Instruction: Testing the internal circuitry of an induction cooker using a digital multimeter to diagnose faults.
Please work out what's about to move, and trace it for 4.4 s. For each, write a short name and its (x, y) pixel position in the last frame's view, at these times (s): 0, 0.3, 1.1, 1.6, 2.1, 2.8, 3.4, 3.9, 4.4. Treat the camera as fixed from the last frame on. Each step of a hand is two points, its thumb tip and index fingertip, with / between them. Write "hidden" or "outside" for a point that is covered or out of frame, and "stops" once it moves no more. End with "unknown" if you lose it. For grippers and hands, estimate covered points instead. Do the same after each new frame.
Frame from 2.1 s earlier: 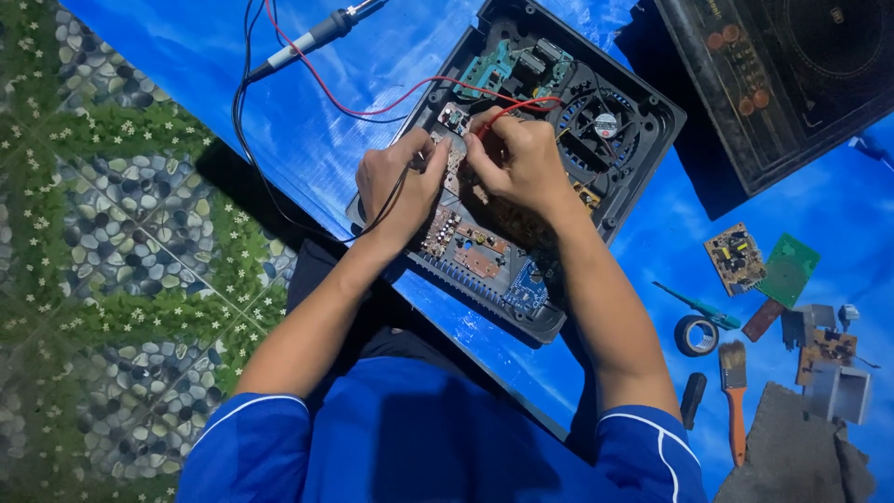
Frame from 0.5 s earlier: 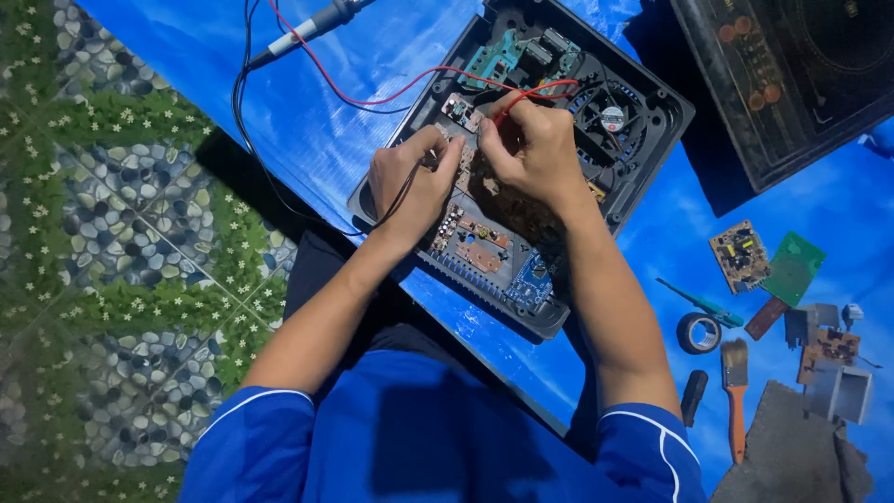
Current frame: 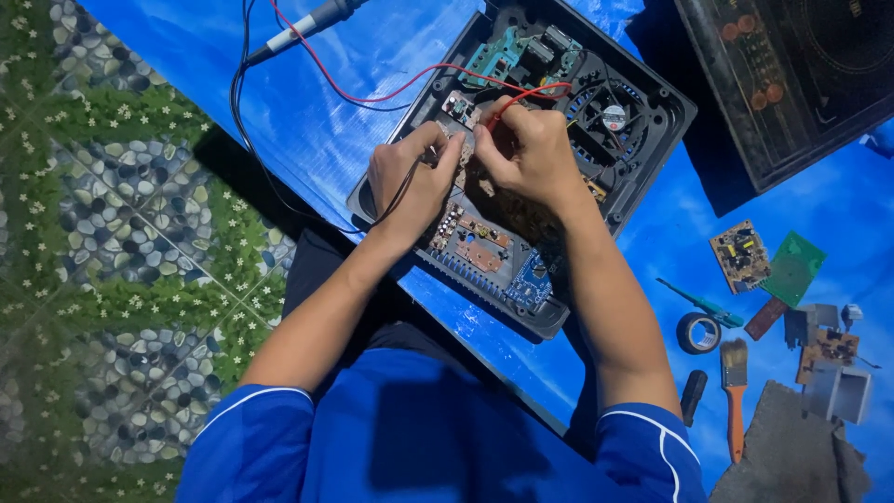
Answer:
red multimeter probe: (503, 109) (504, 110) (506, 110) (507, 108) (514, 113) (540, 107) (539, 112) (548, 108) (516, 121)
black multimeter probe: (430, 154) (432, 154) (426, 153) (426, 154) (427, 159) (428, 163) (436, 165) (437, 166) (447, 174)
left hand: (459, 134)/(443, 163) (461, 134)/(444, 166) (457, 135)/(442, 154) (456, 136)/(443, 154) (459, 139)/(446, 164) (460, 139)/(451, 168) (467, 144)/(455, 168) (468, 146)/(453, 169) (474, 153)/(460, 173)
right hand: (478, 128)/(484, 130) (479, 127)/(484, 132) (484, 125)/(485, 122) (484, 124)/(485, 121) (501, 115)/(503, 114) (526, 112)/(528, 108) (512, 124)/(512, 122) (532, 112)/(530, 109) (497, 127)/(500, 128)

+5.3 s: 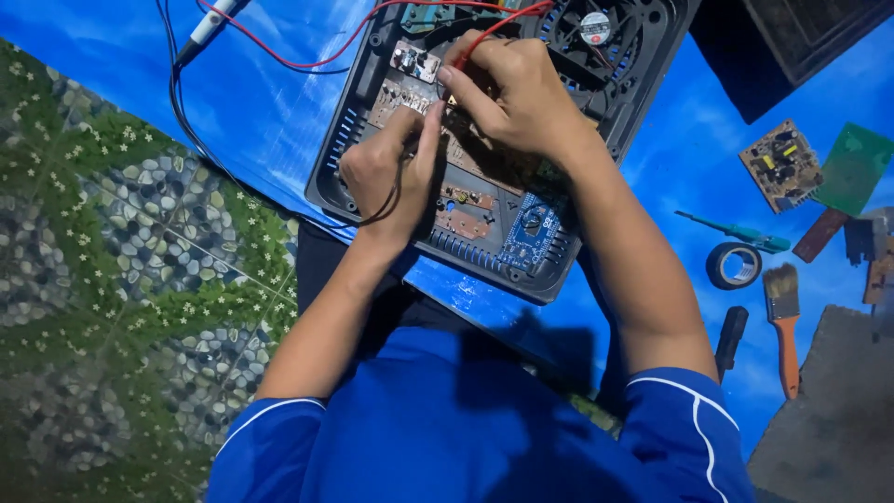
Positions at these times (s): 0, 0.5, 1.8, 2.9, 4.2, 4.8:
red multimeter probe: (469, 50) (467, 54) (461, 58) (465, 62) (476, 57) (454, 84)
black multimeter probe: (412, 141) (402, 143) (399, 150) (399, 150) (390, 158) (397, 160)
left hand: (438, 109)/(429, 130) (431, 105)/(421, 134) (428, 112)/(424, 138) (429, 116)/(425, 133) (419, 118)/(413, 146) (423, 121)/(412, 146)
right hand: (446, 73)/(444, 69) (443, 75)/(445, 75) (443, 73)/(444, 73) (446, 73)/(449, 74) (459, 59)/(457, 53) (436, 97)/(438, 95)

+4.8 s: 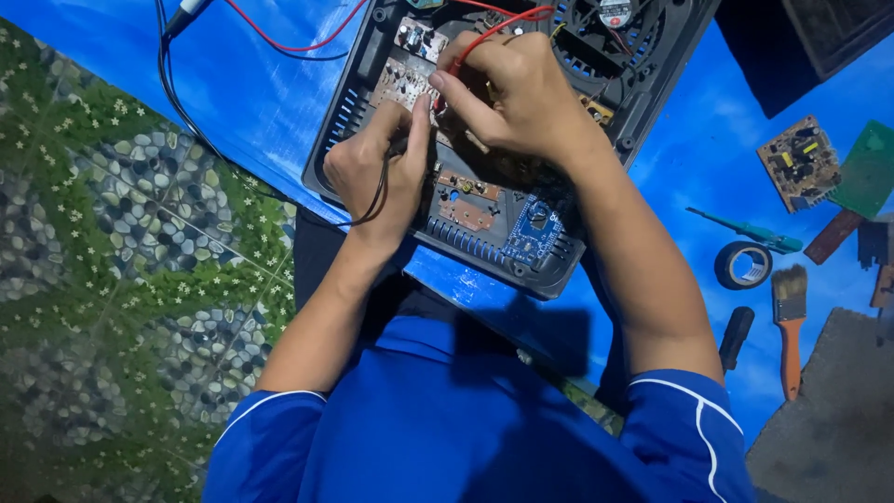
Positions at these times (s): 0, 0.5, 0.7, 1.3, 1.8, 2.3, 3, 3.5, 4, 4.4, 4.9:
red multimeter probe: (458, 61) (460, 60) (480, 48) (470, 55) (471, 60) (468, 63) (477, 56) stops
black multimeter probe: (398, 144) (396, 143) (401, 153) (398, 143) (394, 147) (398, 148) (404, 140) (412, 138) (411, 139) (410, 132) (415, 125)
left hand: (426, 102)/(414, 129) (425, 102)/(419, 126) (433, 110)/(427, 135) (426, 102)/(418, 126) (425, 109)/(420, 133) (428, 108)/(421, 134) (435, 101)/(432, 124) (439, 102)/(431, 128) (441, 102)/(435, 127) (440, 94)/(433, 122) (445, 87)/(435, 116)
right hand: (439, 76)/(441, 74) (440, 74)/(446, 73) (456, 64)/(459, 58) (447, 86)/(452, 81) (450, 86)/(453, 77) (449, 93)/(451, 84) (456, 79)/(462, 70) (456, 83)/(460, 75) (456, 81)/(460, 70) (458, 73)/(464, 63) (459, 70)/(463, 62)

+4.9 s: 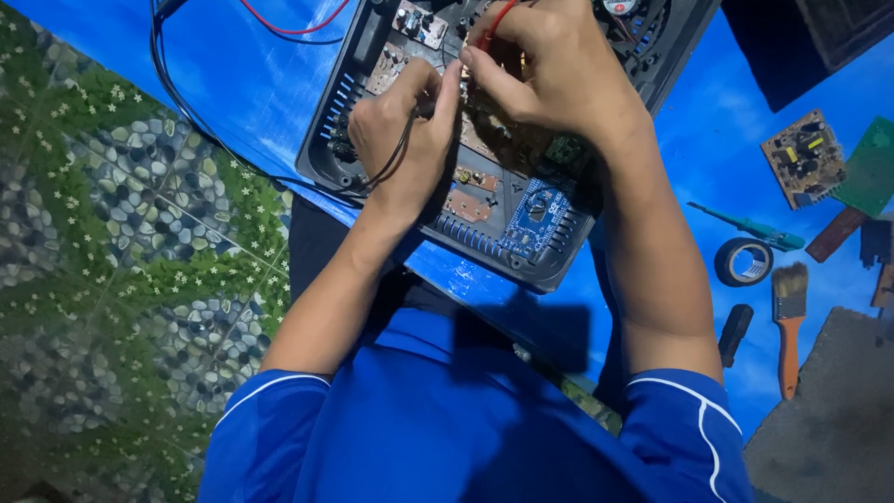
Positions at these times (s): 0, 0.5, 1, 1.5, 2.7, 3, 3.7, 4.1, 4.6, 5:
red multimeter probe: (489, 35) (514, 23) (507, 23) (507, 24) outside outside outside outside outside outside
black multimeter probe: (423, 106) (428, 101) (426, 100) (427, 99) (429, 93) (444, 62) (460, 50) (482, 34) (488, 46) (487, 41)
left hand: (456, 66)/(444, 97) (460, 61)/(445, 88) (460, 62)/(450, 88) (464, 63)/(449, 93) (463, 58)/(448, 86) (482, 29)/(456, 61) (498, 17)/(472, 55) outside/(492, 40) outside/(509, 47) outside/(509, 38)
right hand: (471, 50)/(476, 41) (497, 32)/(505, 29) (489, 42)/(497, 34) (488, 43)/(493, 35) (488, 49)/(489, 42) (496, 24)/(514, 14) (514, 3)/(526, 2) outside outside outside

